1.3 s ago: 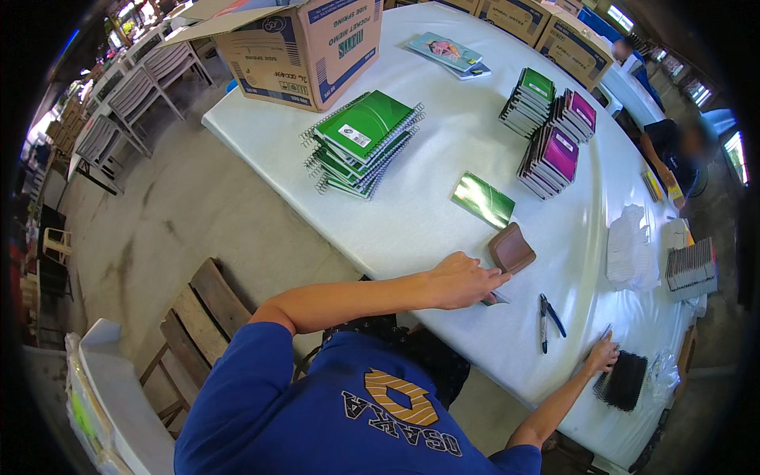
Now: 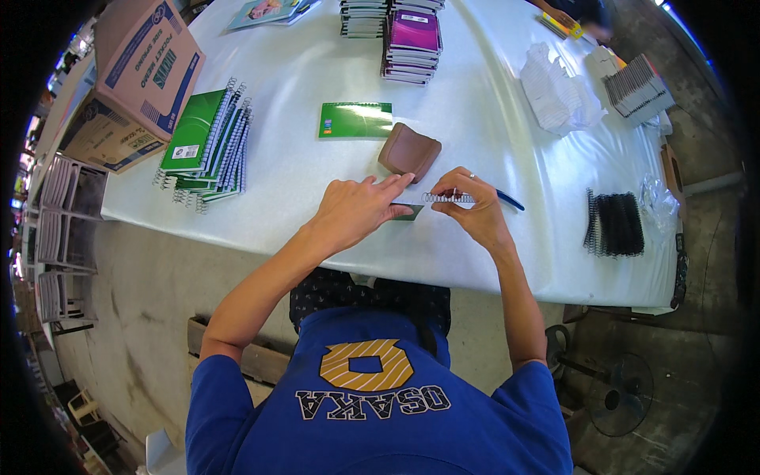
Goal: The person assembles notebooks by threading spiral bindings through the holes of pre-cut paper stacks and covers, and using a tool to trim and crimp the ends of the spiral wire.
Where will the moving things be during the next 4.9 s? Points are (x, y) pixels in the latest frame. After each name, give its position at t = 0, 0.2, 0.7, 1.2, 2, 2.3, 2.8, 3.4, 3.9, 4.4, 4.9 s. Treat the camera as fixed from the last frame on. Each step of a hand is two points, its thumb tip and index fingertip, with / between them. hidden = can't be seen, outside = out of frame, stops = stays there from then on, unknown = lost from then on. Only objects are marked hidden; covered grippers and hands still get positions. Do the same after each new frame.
green pocket notebook: (403, 213) (404, 211) (408, 215) (398, 216) (408, 208) (397, 201) (387, 198) (387, 198) (376, 167) (385, 166) (374, 166)
black spiral binding coil: (448, 198) (445, 201) (435, 207) (444, 235) (453, 209) (432, 196) (403, 195) (398, 192) (387, 177) stops
brown rubber pad: (410, 152) (410, 152) (410, 152) (427, 153) (416, 188) (423, 178) (391, 180) (412, 162) (442, 141) stops
blue-handled cutting pliers: (505, 198) (505, 198) (505, 198) (505, 198) (505, 198) (505, 198) (505, 198) (505, 198) (489, 202) (397, 218) (376, 237)
left hand: (408, 214)/(409, 172) (407, 212)/(407, 173) (418, 220)/(436, 181) (394, 220)/(406, 177) (395, 206)/(398, 147) (391, 203)/(370, 123) (383, 203)/(337, 130) (374, 199)/(362, 151) (380, 196)/(378, 157) (385, 197)/(383, 155) (353, 197)/(376, 156)
right hand: (434, 207)/(436, 193) (433, 209)/(436, 194) (441, 208)/(442, 199) (429, 180)/(426, 162) (451, 186)/(421, 174) (469, 178)/(414, 167) (421, 184)/(395, 174) (424, 169)/(411, 150) (492, 219)/(501, 196) (409, 232)/(405, 202) (397, 229)/(384, 223)

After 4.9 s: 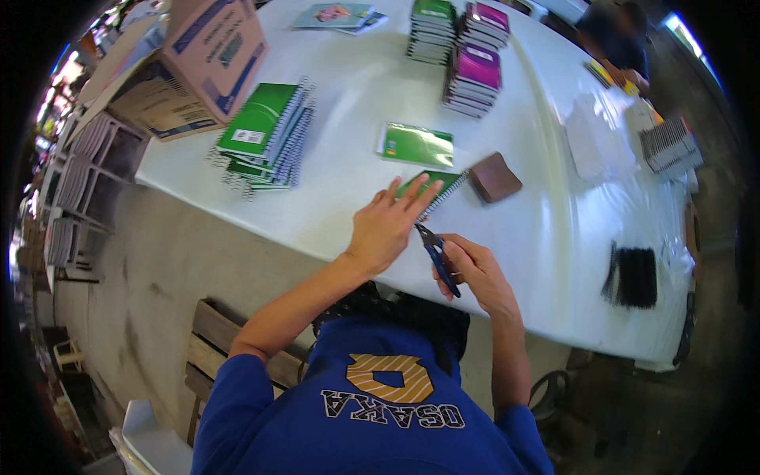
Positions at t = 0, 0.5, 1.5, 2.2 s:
green pocket notebook: (432, 189) (270, 81) (257, 113) (257, 113)
green pocket notebook: (417, 146) (417, 146) (431, 144) (436, 173)
black spiral binding coil: (441, 199) (263, 83) hidden hidden
blue-handled cutting pliers: (437, 255) (448, 230) stops
left hand: (404, 214)/(436, 180) (254, 102)/(270, 63) (331, 92)/(342, 45) (409, 172)/(392, 128)
right hand: (443, 252)/(431, 244) (458, 215)/(471, 181) (429, 139)/(448, 118) (426, 168)/(440, 152)

